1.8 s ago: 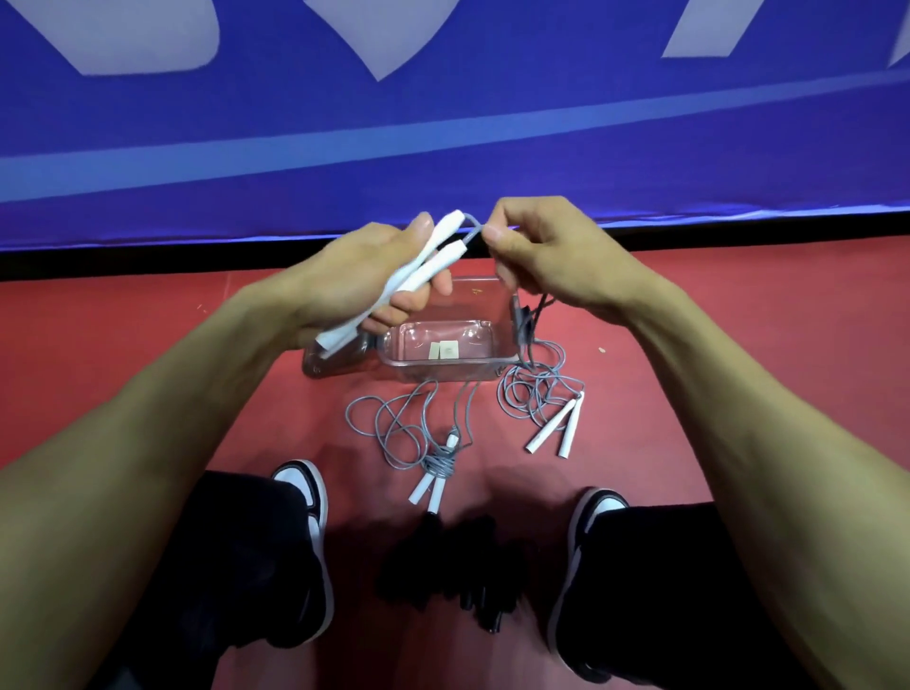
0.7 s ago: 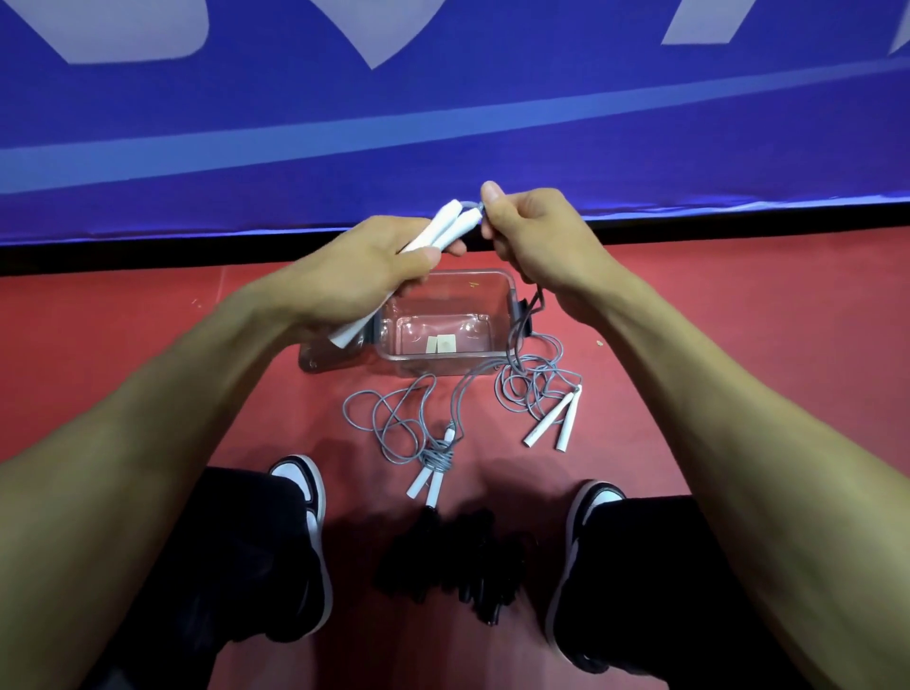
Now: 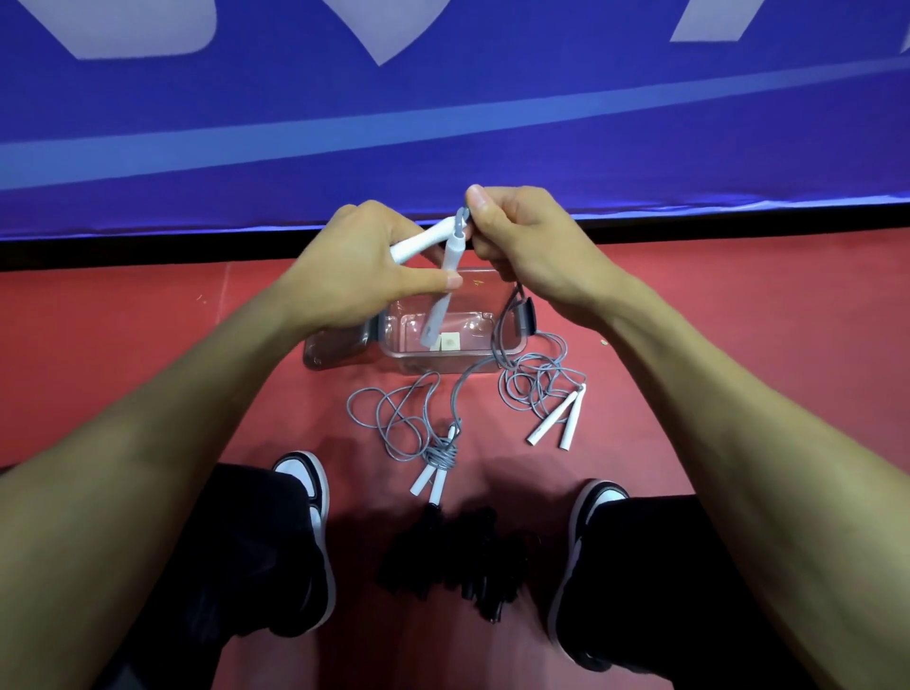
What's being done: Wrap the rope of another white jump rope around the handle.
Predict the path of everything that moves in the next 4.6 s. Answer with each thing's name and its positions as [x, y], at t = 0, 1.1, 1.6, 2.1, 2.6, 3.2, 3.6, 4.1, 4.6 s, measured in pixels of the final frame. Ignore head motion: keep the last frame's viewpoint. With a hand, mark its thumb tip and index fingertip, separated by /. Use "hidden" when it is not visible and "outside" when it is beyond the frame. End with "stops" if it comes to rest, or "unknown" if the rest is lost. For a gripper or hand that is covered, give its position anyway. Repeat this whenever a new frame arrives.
white-handled jump rope with gray cord: [434, 260] [440, 252] [420, 249] [437, 262] [433, 244] [456, 273] [430, 271] [451, 248] [433, 261]
left hand: [467, 284]/[421, 298] [451, 258]/[420, 258] [445, 260]/[431, 271] [479, 267]/[433, 271] [451, 263]/[440, 274] [478, 284]/[436, 272] [455, 287]/[451, 308] [461, 260]/[440, 257] [472, 286]/[432, 277]
right hand: [468, 188]/[470, 242] [464, 206]/[496, 253] [456, 186]/[490, 257] [463, 224]/[488, 247] [468, 183]/[492, 243] [469, 222]/[493, 241] [442, 207]/[473, 253] [450, 203]/[482, 256] [442, 197]/[483, 265]

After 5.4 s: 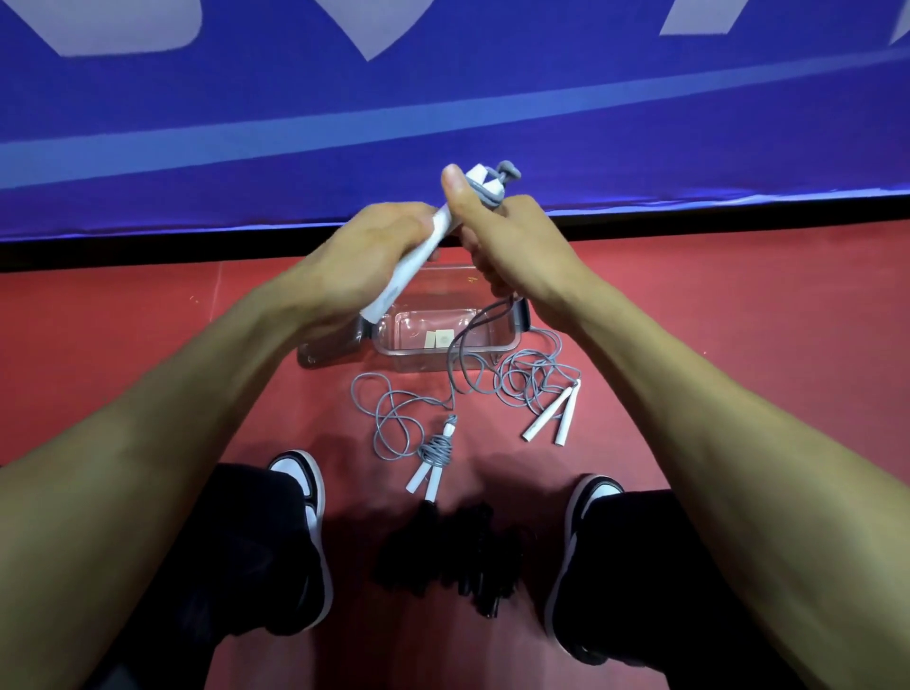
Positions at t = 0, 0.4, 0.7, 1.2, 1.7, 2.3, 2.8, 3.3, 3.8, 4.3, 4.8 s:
white-handled jump rope with gray cord: [429, 243] [423, 249] [424, 234] [425, 213] [424, 233] [428, 244] [452, 220] [432, 231] [428, 229] [432, 230] [419, 235]
left hand: [438, 220]/[431, 261] [449, 281]/[418, 244] [451, 249]/[433, 275] [434, 221]/[409, 227] [454, 238]/[414, 236] [458, 262]/[421, 241] [449, 245]/[448, 258] [451, 268]/[425, 233] [448, 231]/[444, 236] [454, 252]/[464, 230] [451, 276]/[437, 231]
right hand: [442, 166]/[481, 261] [427, 199]/[468, 272] [435, 188]/[465, 246] [439, 182]/[463, 249] [427, 186]/[454, 264] [431, 203]/[471, 274] [421, 192]/[455, 279] [432, 206]/[466, 280] [441, 201]/[461, 275] [443, 197]/[454, 288] [442, 203]/[456, 306]

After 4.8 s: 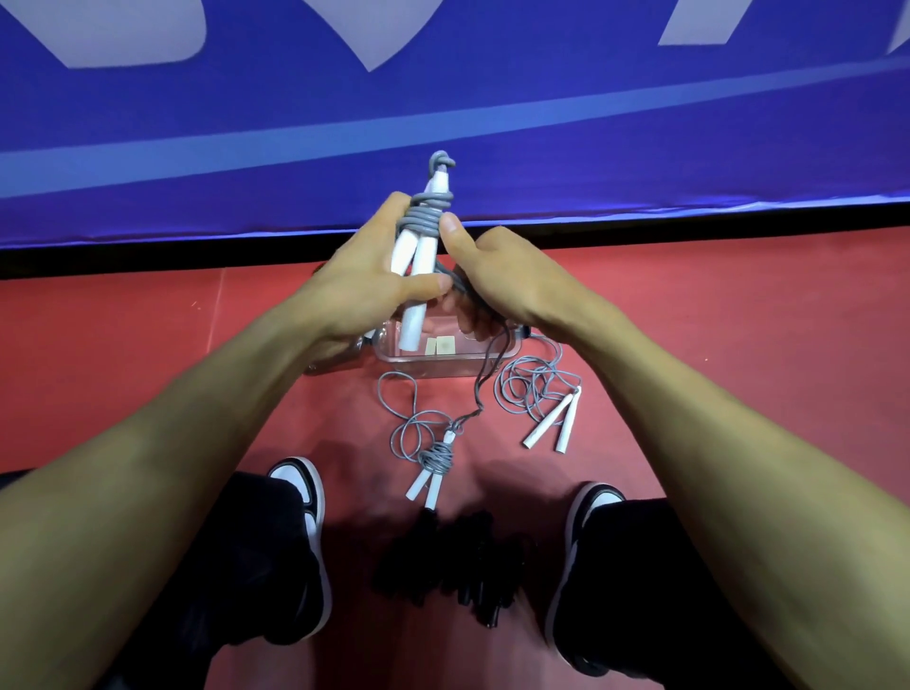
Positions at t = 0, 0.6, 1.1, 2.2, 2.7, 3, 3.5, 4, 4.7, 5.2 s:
white-handled jump rope with gray cord: [418, 245] [427, 233] [429, 262] [431, 232] [432, 236] [419, 207] [432, 212] [430, 232] [444, 223] [436, 214]
left hand: [450, 285]/[436, 241] [432, 230]/[441, 269] [478, 291]/[471, 253] [452, 278]/[466, 227] [447, 285]/[426, 228] [437, 259]/[409, 224] [436, 251]/[429, 229] [448, 291]/[437, 258] [440, 272]/[442, 240] [433, 253]/[453, 243]
right hand: [441, 213]/[455, 315] [460, 207]/[450, 296] [423, 210]/[430, 308] [416, 216]/[456, 286] [438, 226]/[472, 317] [432, 206]/[447, 289] [411, 227]/[448, 305] [409, 252]/[454, 292] [417, 228]/[454, 296] [423, 207]/[449, 277]

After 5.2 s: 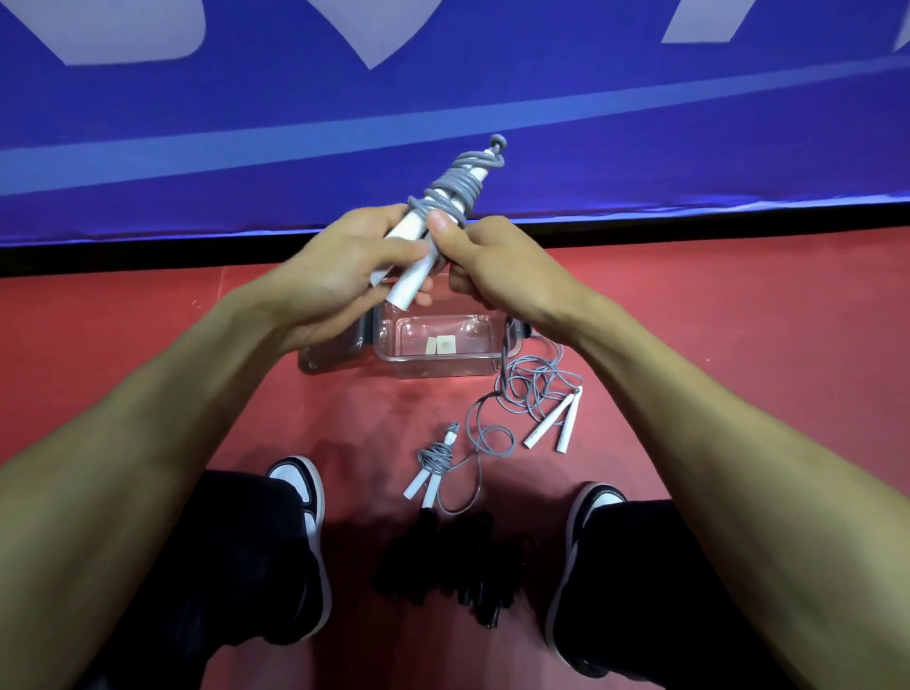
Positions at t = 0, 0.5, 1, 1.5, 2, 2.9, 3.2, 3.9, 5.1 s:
white-handled jump rope with gray cord: [437, 213] [439, 222] [416, 209] [412, 197] [433, 214] [415, 217] [430, 208] [412, 222] [416, 216]
left hand: [433, 253]/[454, 243] [440, 285]/[453, 245] [435, 282]/[417, 244] [439, 209]/[437, 229] [458, 263]/[439, 235] [448, 255]/[418, 229] [415, 192]/[452, 237] [460, 262]/[432, 222] [461, 258]/[440, 225]
right hand: [423, 206]/[450, 277] [411, 234]/[447, 286] [423, 232]/[441, 302] [439, 228]/[449, 293] [448, 262]/[458, 297] [437, 248]/[454, 289] [427, 230]/[459, 288] [443, 201]/[464, 296] [441, 210]/[462, 303]

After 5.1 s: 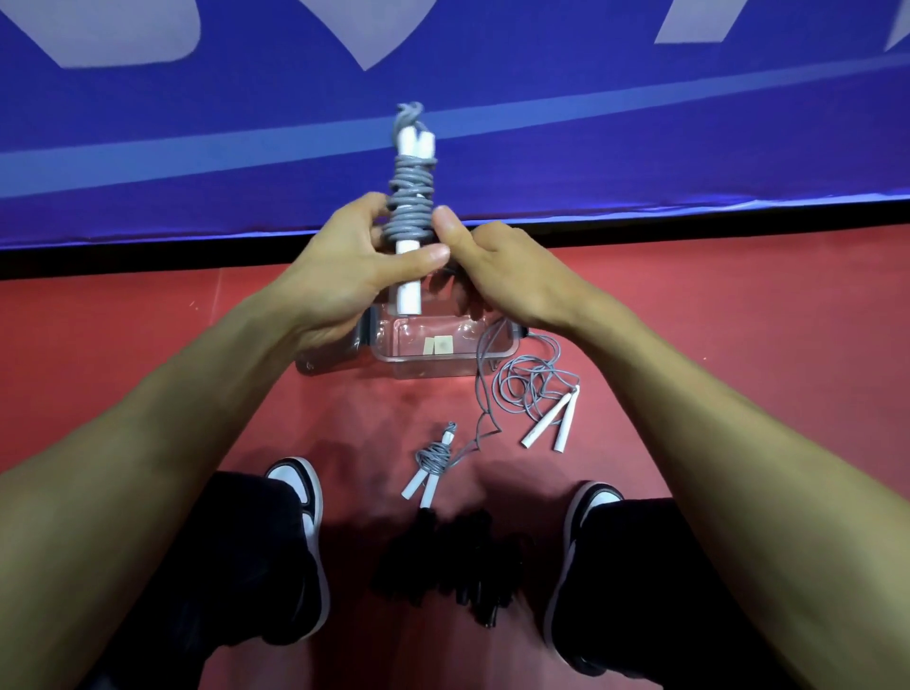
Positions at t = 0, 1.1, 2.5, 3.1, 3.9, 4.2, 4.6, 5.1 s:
white-handled jump rope with gray cord: [409, 216] [407, 214] [409, 203] [436, 210] [405, 233] [409, 269] [407, 346] [407, 316]
left hand: [454, 258]/[433, 225] [437, 261]/[420, 228] [450, 269]/[420, 224] [414, 205]/[441, 235] [451, 287]/[429, 225] [453, 287]/[435, 267] [439, 384]/[425, 343] [423, 351]/[423, 319]
right hand: [433, 210]/[456, 303] [425, 216]/[462, 306] [427, 215]/[442, 305] [436, 211]/[466, 314] [446, 273]/[465, 315] [425, 296]/[445, 351] [426, 374]/[445, 413] [444, 362]/[454, 393]

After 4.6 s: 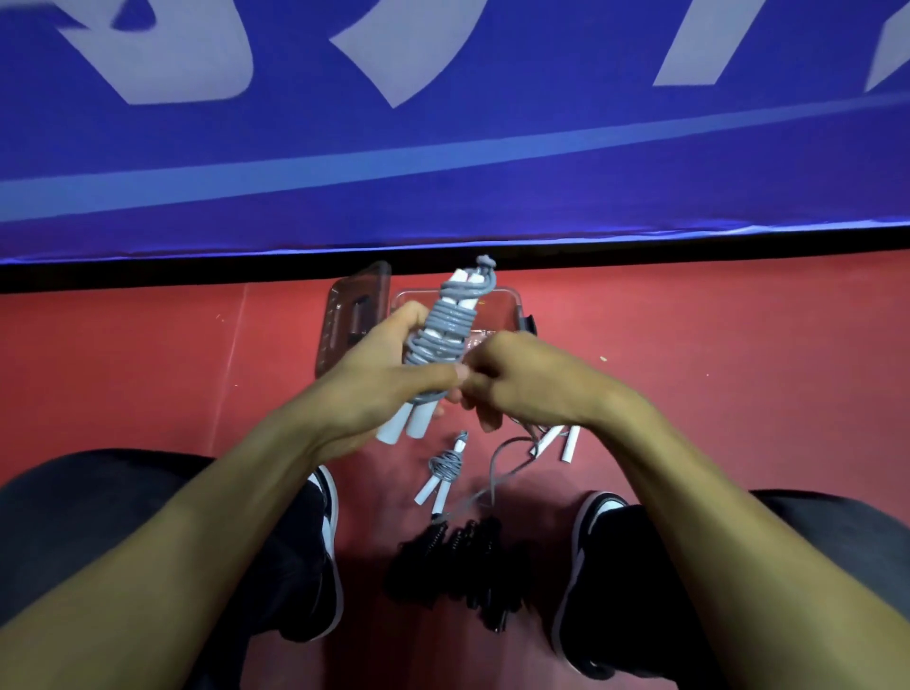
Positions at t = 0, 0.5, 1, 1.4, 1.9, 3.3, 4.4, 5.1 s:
white-handled jump rope with gray cord: [437, 346] [435, 321] [439, 329] [433, 328] [438, 328] [421, 326] [444, 339] [434, 337]
left hand: [466, 377]/[452, 344] [449, 351]/[449, 324] [466, 330]/[466, 317] [483, 350]/[459, 302] [462, 336]/[466, 319] [464, 353]/[441, 316] [478, 335]/[469, 324] [479, 361]/[466, 319]
right hand: [452, 372]/[469, 406] [466, 363]/[475, 390] [474, 321]/[486, 368] [468, 338]/[491, 364] [488, 341]/[486, 371] [467, 333]/[487, 373] [473, 347]/[480, 368] [471, 352]/[473, 369]

